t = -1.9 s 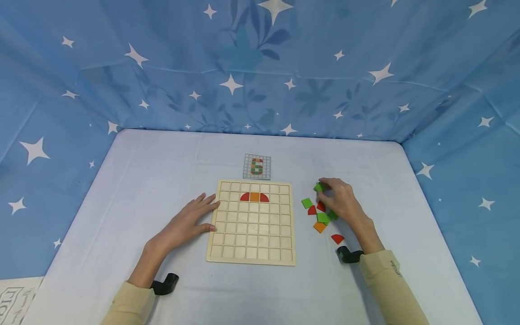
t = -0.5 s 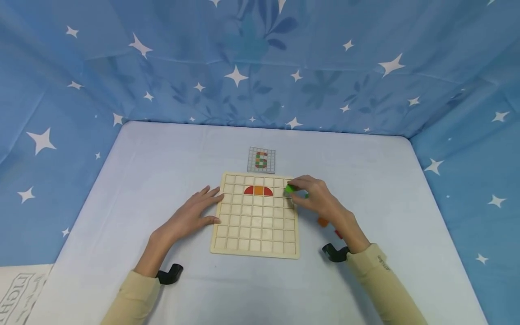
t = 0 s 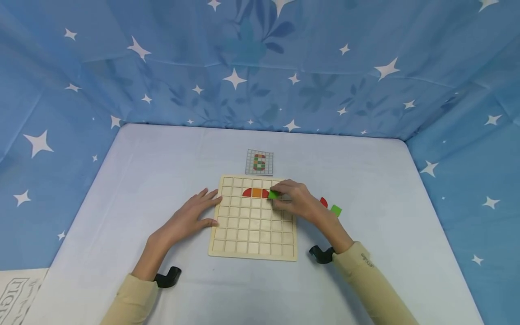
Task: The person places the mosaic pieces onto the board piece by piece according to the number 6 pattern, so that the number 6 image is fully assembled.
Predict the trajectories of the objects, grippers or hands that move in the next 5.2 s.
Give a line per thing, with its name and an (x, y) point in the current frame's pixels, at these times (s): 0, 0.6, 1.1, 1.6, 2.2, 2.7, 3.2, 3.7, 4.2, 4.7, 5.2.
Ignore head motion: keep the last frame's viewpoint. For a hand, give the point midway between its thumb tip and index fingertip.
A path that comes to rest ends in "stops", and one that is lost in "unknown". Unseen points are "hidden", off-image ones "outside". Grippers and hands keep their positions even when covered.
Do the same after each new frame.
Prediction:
green square tile: (274, 195) (258, 199) (249, 202) stops
right hand: (276, 196) (260, 201) (252, 203) (247, 204) (247, 205) (248, 206) (252, 206) (260, 205) (268, 203) (280, 203) (297, 204)

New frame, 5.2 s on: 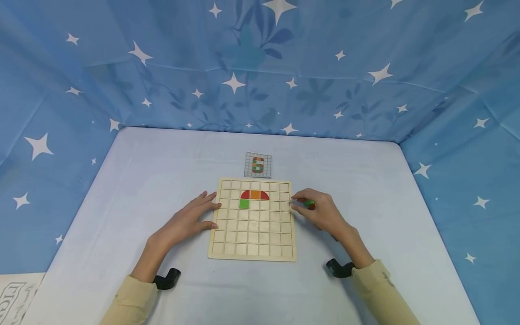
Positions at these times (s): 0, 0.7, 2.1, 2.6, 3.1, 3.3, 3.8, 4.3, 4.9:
right hand: (296, 205) (315, 217) (322, 228) (321, 228) (319, 228) (318, 229) (319, 230) (320, 231) (322, 226)

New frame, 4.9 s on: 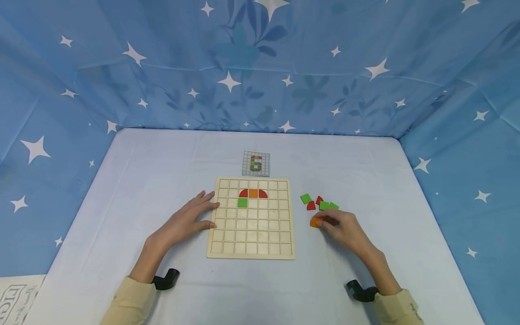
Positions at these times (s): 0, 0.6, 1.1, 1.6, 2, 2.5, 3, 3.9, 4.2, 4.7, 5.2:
orange square tile: (315, 222) (308, 219) (299, 216) (278, 211) (266, 210) (253, 211) (244, 212) stops
right hand: (321, 223) (314, 218) (303, 215) (283, 210) (270, 209) (258, 210) (248, 212) (246, 213) (246, 213) (248, 213) (254, 212)

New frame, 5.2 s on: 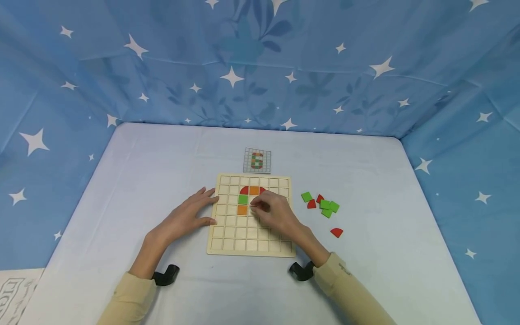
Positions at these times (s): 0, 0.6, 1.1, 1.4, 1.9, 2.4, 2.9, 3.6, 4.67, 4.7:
right hand: (255, 209) (266, 207) (275, 204) (285, 202) (296, 199) (300, 198) (307, 196) stops

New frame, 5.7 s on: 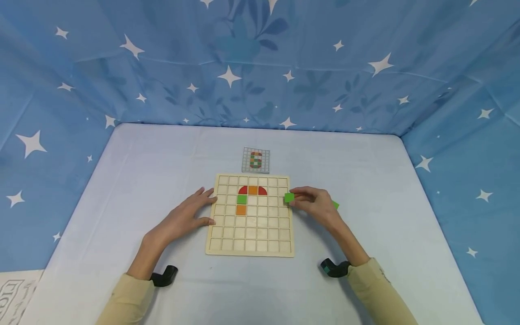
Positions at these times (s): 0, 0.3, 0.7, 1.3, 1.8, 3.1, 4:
green square tile: (289, 198) (282, 201) (271, 206) (260, 207) (254, 208) stops
right hand: (295, 199) (287, 202) (275, 206) (264, 209) (258, 209) stops

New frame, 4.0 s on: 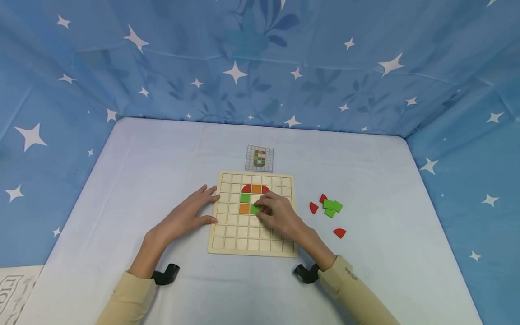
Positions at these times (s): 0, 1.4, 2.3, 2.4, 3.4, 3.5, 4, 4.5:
right hand: (259, 211) (286, 209) (314, 208) (315, 209) (314, 208) (314, 209) (310, 208) (310, 203)

